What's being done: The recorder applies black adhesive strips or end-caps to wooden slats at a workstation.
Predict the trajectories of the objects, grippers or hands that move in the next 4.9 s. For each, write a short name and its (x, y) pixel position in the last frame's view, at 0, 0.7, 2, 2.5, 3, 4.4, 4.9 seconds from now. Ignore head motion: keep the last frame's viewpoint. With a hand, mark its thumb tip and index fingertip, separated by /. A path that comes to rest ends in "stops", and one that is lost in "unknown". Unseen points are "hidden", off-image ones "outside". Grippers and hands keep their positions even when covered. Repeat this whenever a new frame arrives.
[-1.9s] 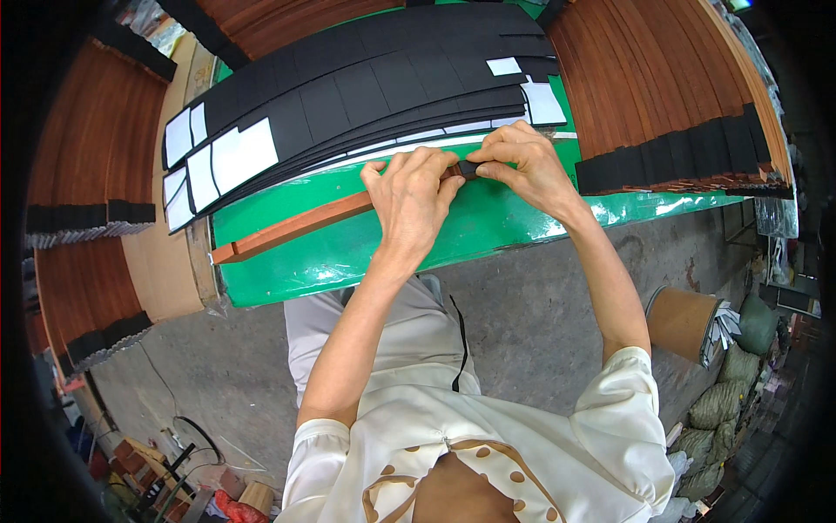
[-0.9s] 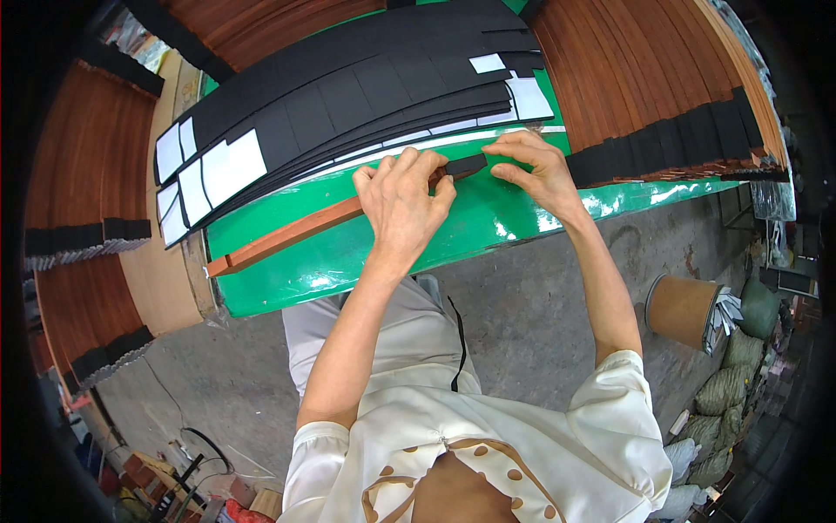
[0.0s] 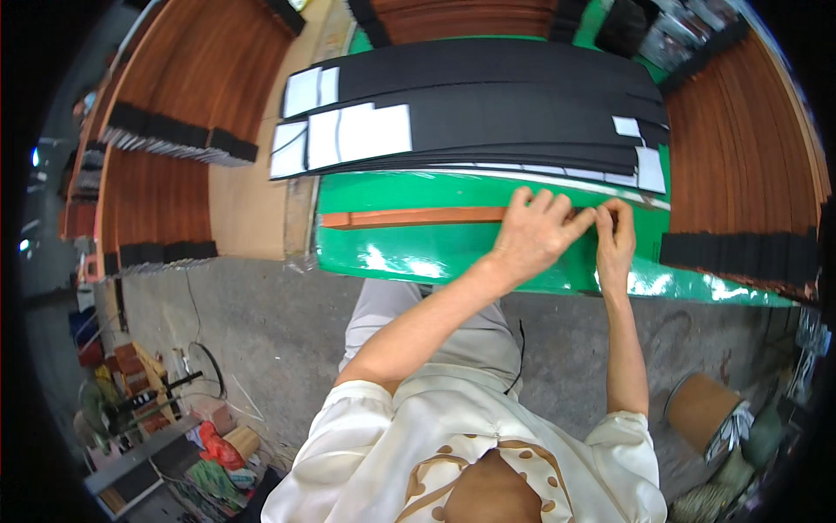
notched wooden slat: (451, 216) (401, 217) (401, 217) (401, 217) (412, 220) (478, 213) (477, 214)
small black adhesive pad: (584, 213) hidden (548, 214) (548, 214) (542, 214) (575, 219) (597, 222)
small black adhesive pad: hidden hidden (290, 178) (351, 212) (353, 218) hidden (387, 227)
left hand: (568, 224)/(588, 211) (323, 134)/(321, 112) (288, 186)/(283, 174) (332, 237)/(320, 201) (347, 227)/(342, 208) (337, 226)/(339, 211) (339, 230)/(346, 219)
right hand: (600, 211)/(603, 208) (424, 101)/(416, 94) (308, 187)/(291, 175) (361, 224)/(357, 207) (367, 227)/(361, 209) (369, 228)/(352, 217) (622, 214)/(618, 210)

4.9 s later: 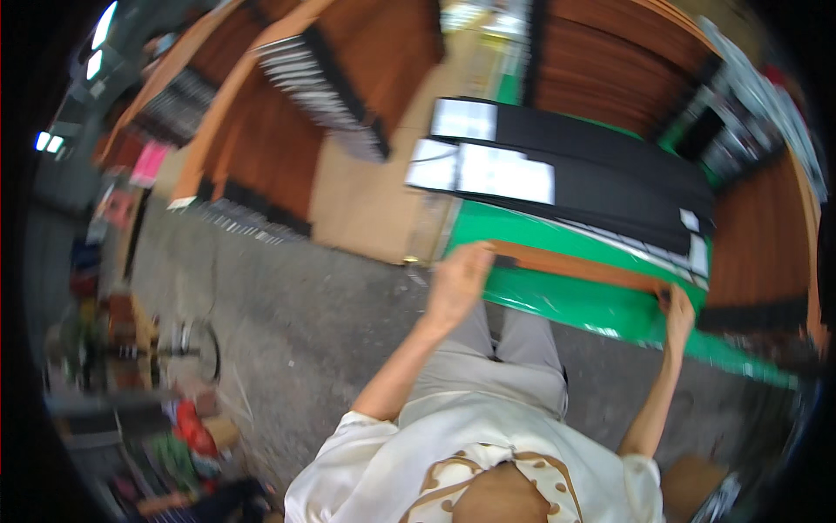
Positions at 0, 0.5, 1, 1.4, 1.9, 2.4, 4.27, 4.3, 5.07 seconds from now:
notched wooden slat: (581, 268) (573, 249) (572, 263) stops
notched wooden slat: hidden hidden (245, 202) (259, 198) (198, 242) (310, 234) (583, 252) stops
left hand: (489, 251)/(489, 244) (453, 274)/(459, 256) (252, 218)/(236, 210) (261, 193)/(253, 188) (224, 323)/(234, 304) (390, 361)/(430, 327) (512, 201)/(522, 190) (511, 199)/(521, 189) (508, 191)/(520, 184)
right hand: (677, 289)/(673, 285) (667, 292)/(674, 280) (649, 231)/(650, 215) (631, 261)/(625, 256) (579, 262)/(571, 260) (401, 337)/(398, 292) (551, 146)/(546, 145) (553, 144)/(548, 143) (574, 138)/(563, 141)

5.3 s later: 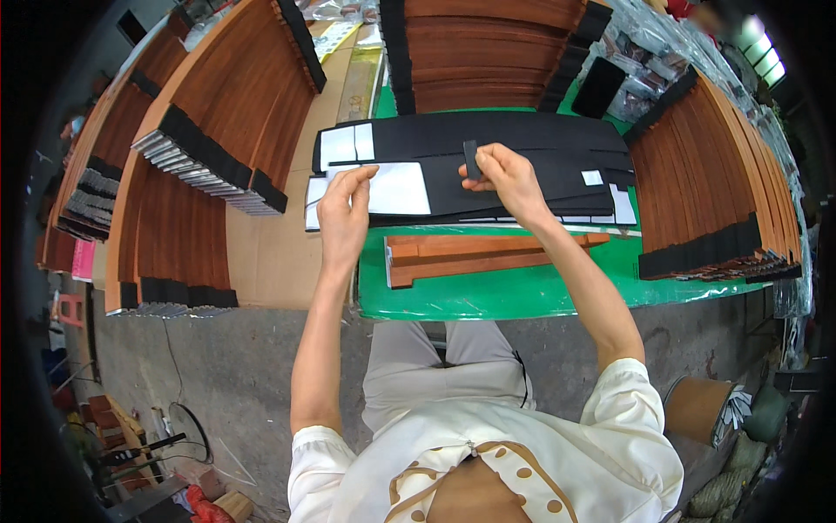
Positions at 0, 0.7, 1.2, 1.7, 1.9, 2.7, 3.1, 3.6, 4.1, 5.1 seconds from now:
small black adhesive pad: (470, 158) (480, 178) (519, 225) (562, 284) (584, 288) (614, 243) (604, 238) (602, 239) (602, 239) (610, 235)
left hand: (378, 186)/(384, 173) (354, 161)/(361, 154) (452, 249)/(443, 231) (528, 293)/(525, 278) (549, 300)/(552, 283) (563, 255)/(564, 236) (572, 249)/(569, 239) (571, 249)/(569, 238) (573, 248)/(571, 235) (572, 251)/(581, 240)
right hand: (480, 154)/(470, 164) (477, 166)/(469, 177) (497, 220)/(497, 216) (545, 296)/(549, 281) (564, 304)/(570, 286) (596, 252)/(596, 240) (589, 245)/(587, 234) (587, 246)/(586, 235) (587, 246)/(585, 235) (586, 241)/(587, 225)

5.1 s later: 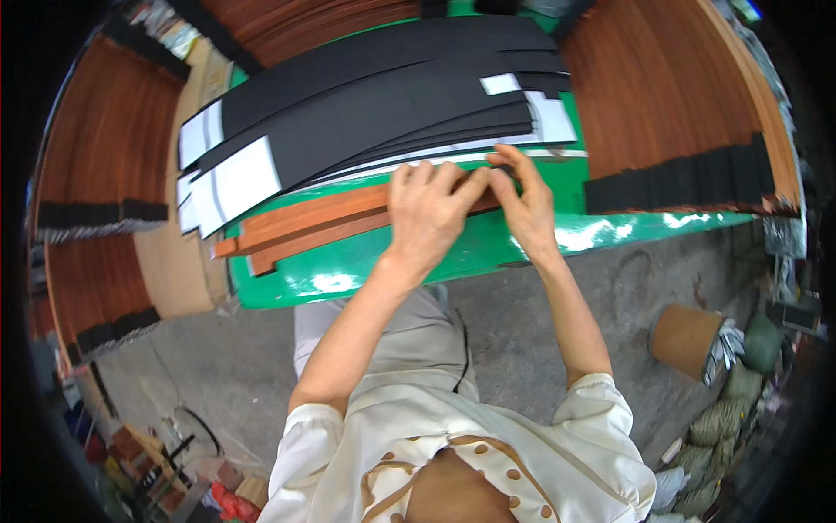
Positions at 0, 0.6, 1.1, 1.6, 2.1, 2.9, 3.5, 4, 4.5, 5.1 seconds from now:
small black adhesive pad: (503, 170) (510, 176) hidden hidden hidden hidden (473, 184) (473, 184) (473, 184) (481, 180)
small black adhesive pad: hidden hidden hidden hidden hidden hidden (303, 149) (324, 239) (332, 291) (330, 223)
left hand: (472, 191)/(482, 175) (431, 238)/(448, 214) (221, 153)/(224, 139) (233, 151)/(237, 140) (233, 150)/(236, 139) (235, 148)/(238, 139) (221, 207)/(194, 194) (249, 289)/(224, 291) (275, 323)/(252, 323) (253, 251)/(236, 230)
right hand: (496, 174)/(500, 151) (542, 155)/(540, 136) (273, 124)/(256, 124) (273, 117)/(255, 121) (280, 114)/(248, 124) (256, 116)/(247, 121) (235, 168)/(245, 171) (261, 272)/(267, 280) (290, 318)/(272, 292) (272, 266)/(261, 242)

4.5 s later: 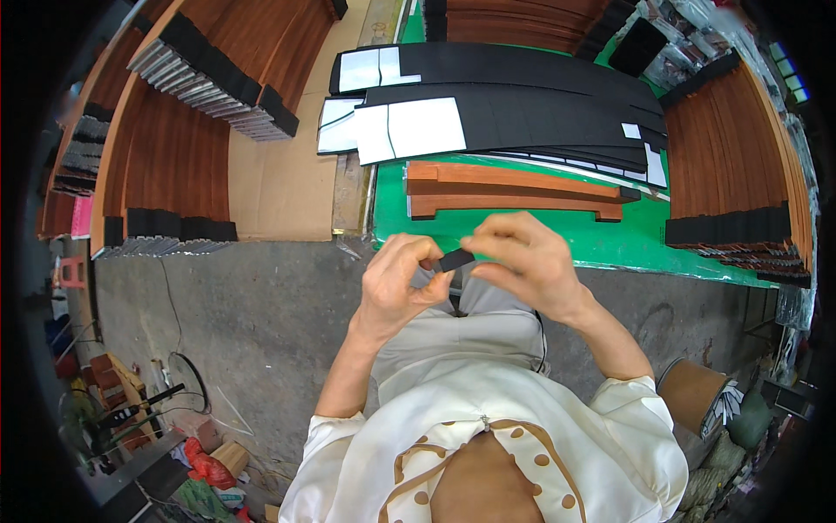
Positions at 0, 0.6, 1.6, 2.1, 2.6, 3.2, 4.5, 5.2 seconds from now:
notched wooden slat: (520, 180) (527, 183) (537, 186) (539, 184) (532, 181) (523, 183) (513, 190) (513, 190)
notched wooden slat: hidden hidden hidden hidden hidden hidden (173, 223) (121, 293)
small black adhesive pad: (455, 260) (456, 192) (437, 193) (436, 190) (426, 198) (416, 206) (425, 215) (425, 215)
left hand: (441, 265)/(432, 255) (416, 193)/(403, 167) (425, 201)/(418, 181) (421, 199)/(417, 179) (409, 200)/(417, 182) (404, 195)/(400, 186) (193, 227)/(176, 220) (170, 337)/(175, 319)
right hand: (482, 257)/(477, 227) (459, 208)/(456, 183) (443, 200)/(434, 179) (449, 196)/(441, 173) (457, 202)/(449, 186) (635, 200)/(634, 192) (646, 155)/(645, 139) (589, 165)/(581, 162)

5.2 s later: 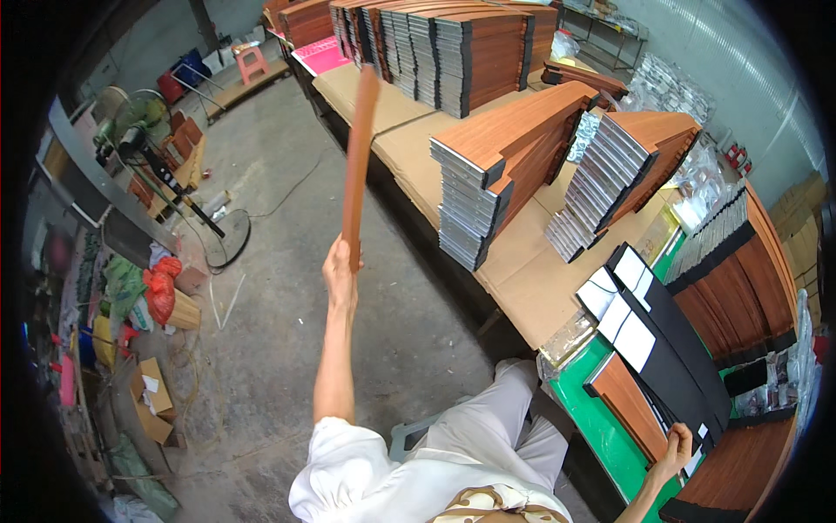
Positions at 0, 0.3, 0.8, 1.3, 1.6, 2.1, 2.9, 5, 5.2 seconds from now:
notched wooden slat: (358, 163) (457, 205) (676, 393) (649, 416) (650, 415) (650, 415) (650, 415) (657, 426) (659, 424)
small black adhesive pad: hidden hidden hidden hidden hidden hidden (658, 311) (627, 378) (630, 376)
left hand: (343, 242)/(352, 234) (406, 354)/(454, 349) (576, 403)/(585, 375) (607, 374)/(616, 361) (618, 337)/(626, 319) (627, 325)/(630, 305) (653, 315)/(651, 308) (617, 380)/(625, 368) (619, 377)/(629, 367)
right hand: (675, 432)/(673, 428) (613, 406)/(620, 377) (666, 445)/(680, 428) (648, 439)/(657, 426) (681, 412)/(692, 393) (644, 308)/(644, 303) (663, 325)/(665, 318) (629, 389)/(637, 379) (631, 387)/(639, 377)

